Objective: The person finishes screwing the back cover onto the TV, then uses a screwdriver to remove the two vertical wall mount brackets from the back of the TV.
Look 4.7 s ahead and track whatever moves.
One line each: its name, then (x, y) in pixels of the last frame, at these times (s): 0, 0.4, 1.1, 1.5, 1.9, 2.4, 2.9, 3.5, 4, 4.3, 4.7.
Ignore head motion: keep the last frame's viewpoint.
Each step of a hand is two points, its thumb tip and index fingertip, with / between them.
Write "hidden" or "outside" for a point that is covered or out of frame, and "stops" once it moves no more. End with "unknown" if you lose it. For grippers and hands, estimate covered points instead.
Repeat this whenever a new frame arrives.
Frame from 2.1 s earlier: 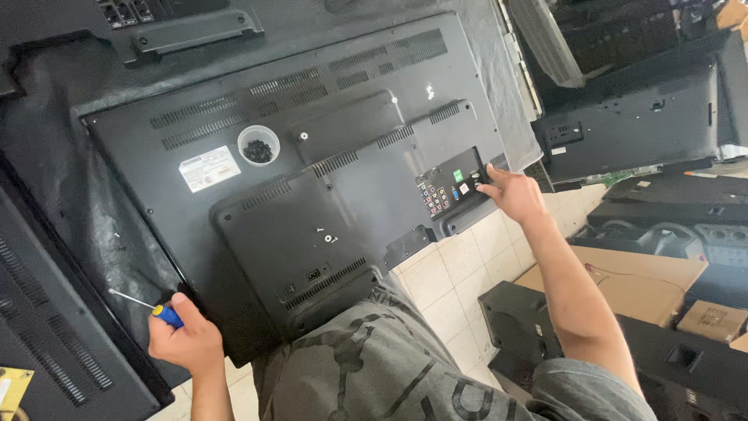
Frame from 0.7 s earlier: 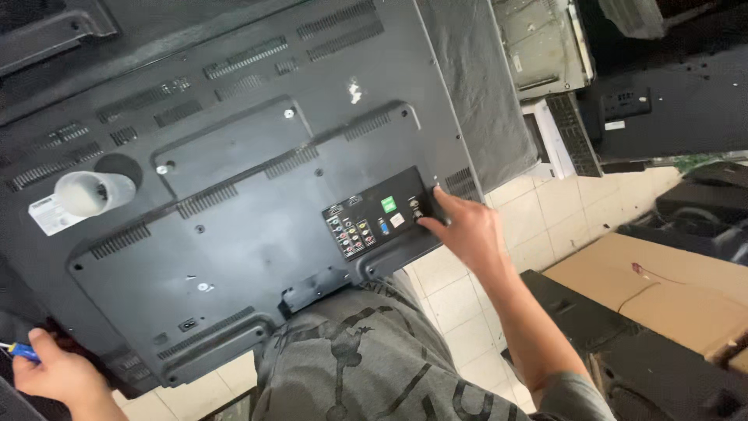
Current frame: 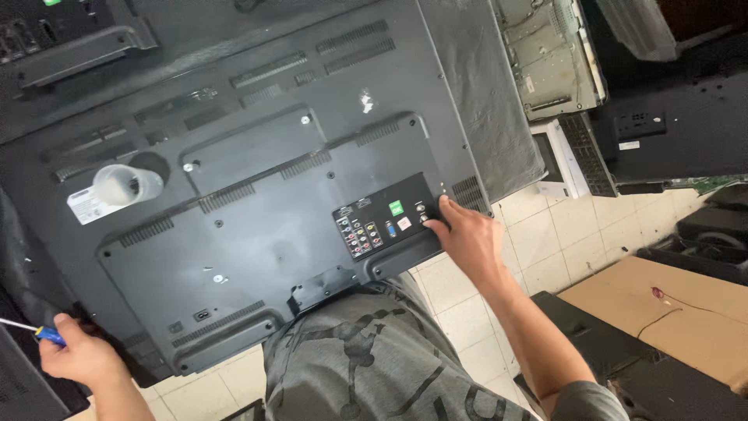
blue and yellow screwdriver: (40, 332) (66, 325) (61, 321) (61, 321) (64, 321) (52, 320) (59, 330) stops
clear plastic cup of screws: (124, 186) (124, 186) (124, 186) (124, 186) (124, 186) (124, 186) (124, 186) (43, 169) (31, 189) stops
black perforated wall mount bracket: hidden hidden hidden hidden hidden outside outside outside (242, 144) (172, 226) (194, 247)
left hand: (58, 317)/(74, 324) (76, 319)/(86, 331) (63, 329)/(45, 335) (65, 329)/(43, 334) (69, 327)/(48, 335) (52, 327)/(34, 335) (79, 347)/(62, 351) (65, 167)/(4, 160) (211, 234)/(223, 211) (191, 288)/(194, 262) (202, 301)/(200, 281)
right hand: (427, 221)/(444, 199) (317, 223)/(322, 193) (105, 220)/(60, 167) (177, 262)/(173, 246) (206, 258)/(205, 245) (249, 77)/(250, 63) outside outside (242, 293)/(229, 291) (201, 368)/(173, 372) (221, 280)/(207, 257)

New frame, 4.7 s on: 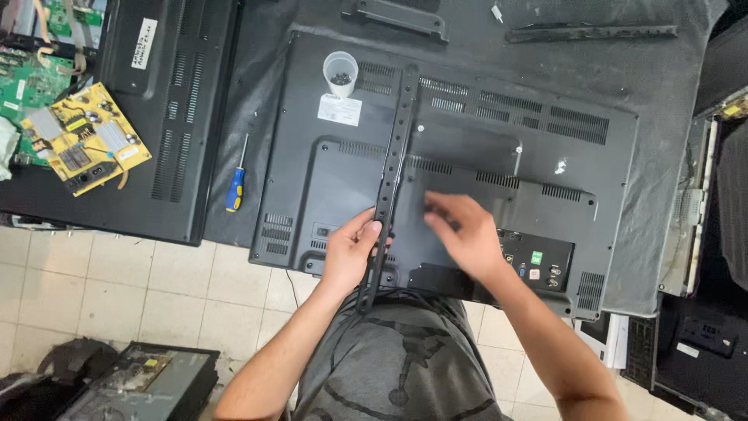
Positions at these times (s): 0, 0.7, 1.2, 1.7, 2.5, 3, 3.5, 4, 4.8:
black perforated wall mount bracket: (390, 185) (413, 154) (420, 150) (420, 149) (421, 135) stops
left hand: (376, 226)/(377, 211) (432, 235)/(407, 206) (413, 241)/(395, 233) (413, 233)/(398, 226) (416, 220)/(396, 213) (420, 231)/(396, 219) (415, 225)/(396, 218) (411, 223)/(393, 216) (414, 213)/(394, 204)
right hand: (424, 219)/(425, 197) (423, 101)/(415, 102) (434, 79)/(438, 89) (436, 78)/(430, 85) (439, 65)/(435, 72) (442, 68)/(430, 65) (443, 66)/(438, 58) (442, 66)/(434, 56) (443, 67)/(444, 55)

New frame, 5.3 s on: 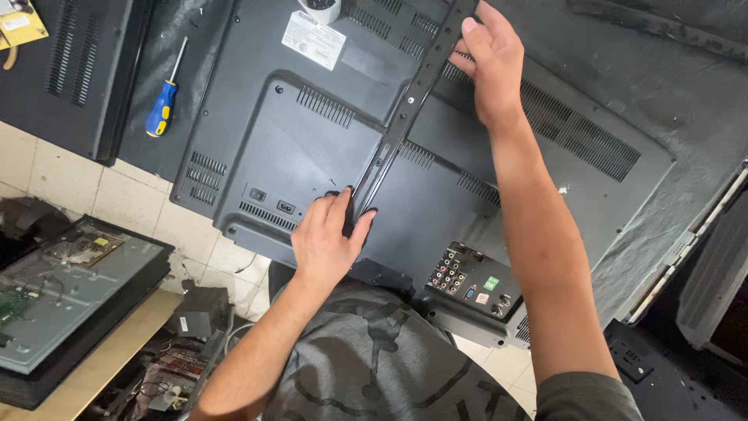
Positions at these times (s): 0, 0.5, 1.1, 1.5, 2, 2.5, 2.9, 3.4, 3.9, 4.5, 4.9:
small silver washer: (330, 196) (330, 196) (330, 196) (330, 196) (330, 196) (330, 196) (330, 196) (330, 196) (329, 195) (328, 194) (346, 198)
left hand: (371, 210)/(347, 190) (372, 213)/(345, 192) (366, 210)/(346, 195) (368, 210)/(345, 196) (359, 223)/(339, 211) (359, 223)/(340, 212) (354, 228)/(335, 214) (347, 228)/(332, 213) (333, 204)/(335, 204) (326, 199)/(327, 187) (339, 201)/(335, 198)
right hand: (469, 23)/(480, 5) (471, 21)/(473, 1) (467, 24)/(471, 5) (454, 67)/(460, 70) (329, 175)/(346, 182) (358, 187)/(351, 186) (395, 211)/(397, 206) (364, 196)/(380, 164) (366, 199)/(381, 168) (366, 201)/(379, 169) (362, 200)/(374, 174)

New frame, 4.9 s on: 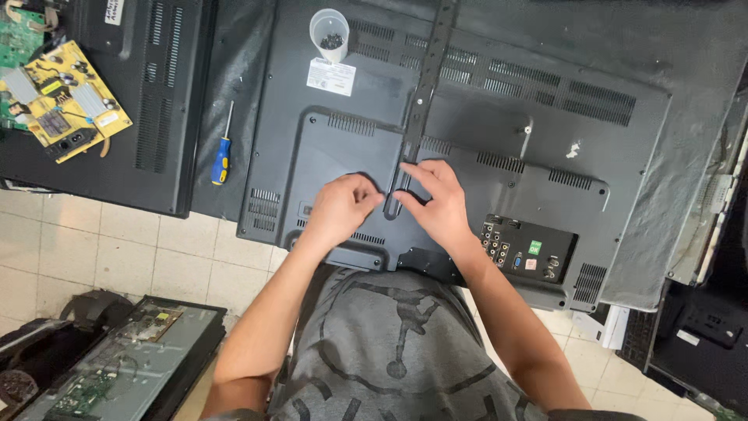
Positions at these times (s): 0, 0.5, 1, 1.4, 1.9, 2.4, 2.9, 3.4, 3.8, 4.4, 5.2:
small silver washer: (383, 195) (400, 187) (390, 186) (383, 185) (389, 187) (391, 189) (393, 192) hidden hidden hidden hidden
left hand: (379, 197)/(374, 197) (401, 189)/(399, 187) (382, 185)/(394, 186) (359, 184)/(363, 167) (374, 189)/(382, 179) (384, 187)/(389, 180) (390, 196)/(395, 184) (389, 189)/(399, 186) (390, 186)/(397, 186) (402, 155)/(403, 157) (399, 160)/(404, 162)
right hand: (399, 190)/(404, 164) (398, 186)/(396, 179) (403, 190)/(397, 187) (402, 189)/(395, 185) (404, 188)/(394, 185) (401, 189)/(397, 190) (401, 191)/(395, 192) (401, 190)/(396, 189) (401, 190)/(412, 172) (403, 192)/(422, 144) (404, 194)/(423, 142)

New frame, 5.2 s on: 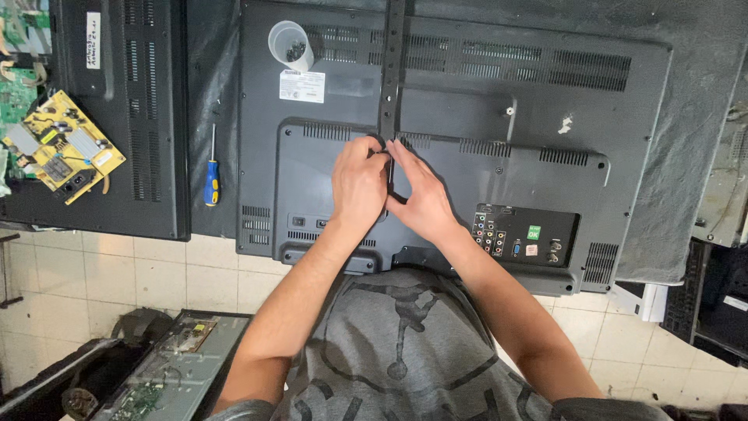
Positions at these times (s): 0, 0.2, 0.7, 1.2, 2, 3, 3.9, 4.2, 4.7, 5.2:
blue and yellow screwdriver: (213, 168) (213, 168) (213, 168) (149, 203) (364, 151) (382, 142) hidden hidden hidden hidden
left hand: (378, 162)/(384, 162) (378, 162)/(381, 161) (235, 163)/(218, 154) (162, 195)/(145, 190) (378, 156)/(360, 136) (394, 150)/(389, 126) (398, 163)/(396, 145) (398, 158)/(389, 154) (389, 145)/(382, 152) (383, 143)/(378, 153)
right hand: (387, 195)/(396, 141) (387, 197)/(397, 142) (378, 198)/(395, 143) (379, 197)/(397, 144) (380, 197)/(396, 146) (380, 197)/(393, 149) (382, 192)/(386, 162) (384, 191)/(390, 161) (382, 195)/(394, 156) (381, 197)/(395, 151)

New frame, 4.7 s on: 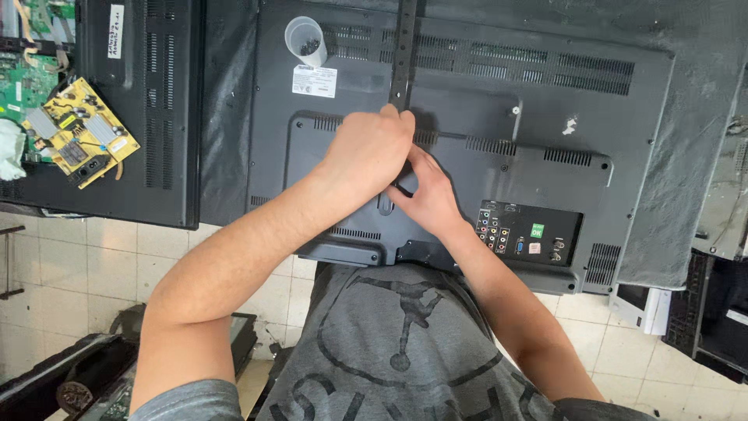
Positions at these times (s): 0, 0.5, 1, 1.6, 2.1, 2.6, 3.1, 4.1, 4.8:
left hand: (397, 136)/(391, 143) (392, 133)/(387, 143) (379, 140)/(377, 146) (377, 145)/(375, 146) (392, 152)/(386, 154) (394, 157)/(386, 157) (393, 168)/(383, 165) (409, 144)/(398, 155) (389, 144)/(389, 148)

